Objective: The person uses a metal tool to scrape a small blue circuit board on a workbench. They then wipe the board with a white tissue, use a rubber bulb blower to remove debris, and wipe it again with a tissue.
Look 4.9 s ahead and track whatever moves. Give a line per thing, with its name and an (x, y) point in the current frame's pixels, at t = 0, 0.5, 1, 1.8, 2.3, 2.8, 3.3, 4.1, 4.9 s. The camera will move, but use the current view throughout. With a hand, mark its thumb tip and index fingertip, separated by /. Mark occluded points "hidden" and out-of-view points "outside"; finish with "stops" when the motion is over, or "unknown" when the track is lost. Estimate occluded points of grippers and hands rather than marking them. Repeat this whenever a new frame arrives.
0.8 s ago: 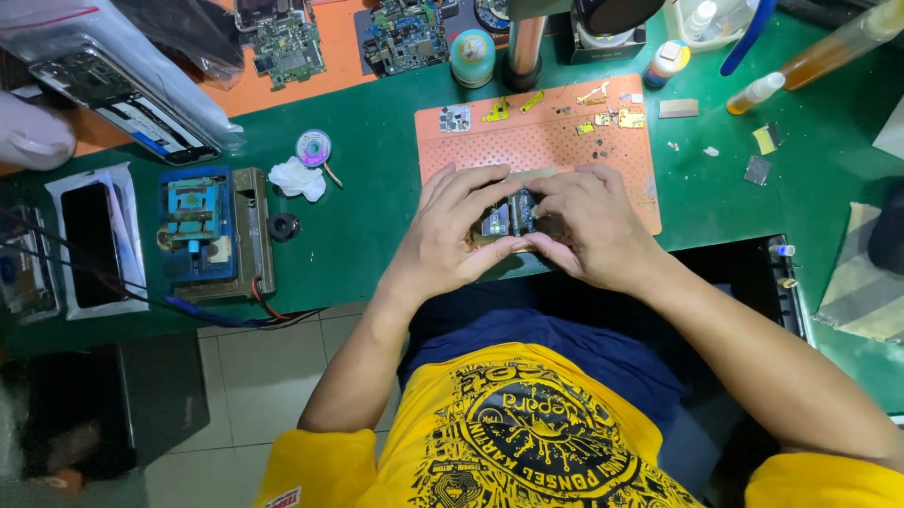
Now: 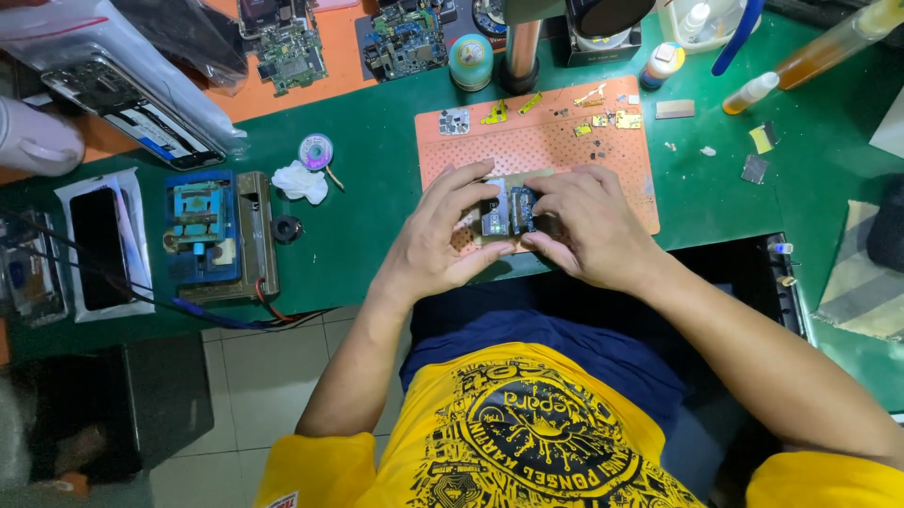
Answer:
small blue circuit board: (521, 210) (516, 209) (515, 212) (565, 207) (570, 221) (557, 223) (527, 209) (539, 209) (539, 209)
small black cooling fan: (494, 209) (486, 207) (481, 213) (343, 128) (371, 112) (371, 112) (382, 101) (372, 124) (359, 119)
left hand: (510, 245)/(499, 191) (496, 240)/(496, 224) (500, 242)/(498, 217) (372, 133)/(309, 81) (512, 246)/(480, 155) (551, 250)/(553, 198) (410, 116)/(358, 57) (382, 151)/(374, 99) (364, 133)/(356, 81)
right hand: (521, 234)/(534, 208) (516, 236)/(529, 208) (514, 239)/(525, 209) (612, 190)/(551, 205) (620, 192)/(562, 224) (588, 200)/(551, 237) (545, 223)/(528, 206) (572, 224)/(592, 234) (571, 279)/(576, 267)

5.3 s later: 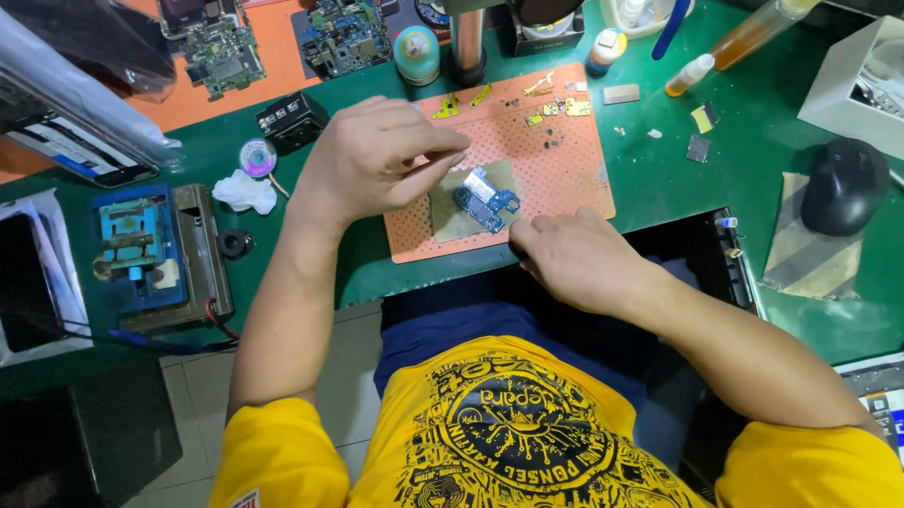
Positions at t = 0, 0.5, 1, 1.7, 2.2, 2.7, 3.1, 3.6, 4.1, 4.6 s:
tiny light-blue pad: hidden hidden hidden hidden hidden (557, 112) (525, 159) (527, 162) (527, 162) (534, 202)
left hand: (461, 150)/(460, 149) (523, 222)/(511, 220) (525, 223)/(521, 217) (505, 181)/(519, 178) (501, 178)/(511, 175) (513, 150)/(519, 111) (524, 169)/(532, 140) (523, 179)/(527, 151) (526, 174)/(528, 145) (472, 230)/(490, 189)
right hand: (525, 265)/(525, 244) (535, 260)/(529, 246) (523, 254)/(532, 250) (595, 87)/(592, 78) (601, 43)/(611, 48) (551, 119)/(551, 114) (523, 155)/(525, 154) (536, 149)/(534, 148) (534, 158)/(535, 156) (540, 205)/(534, 199)

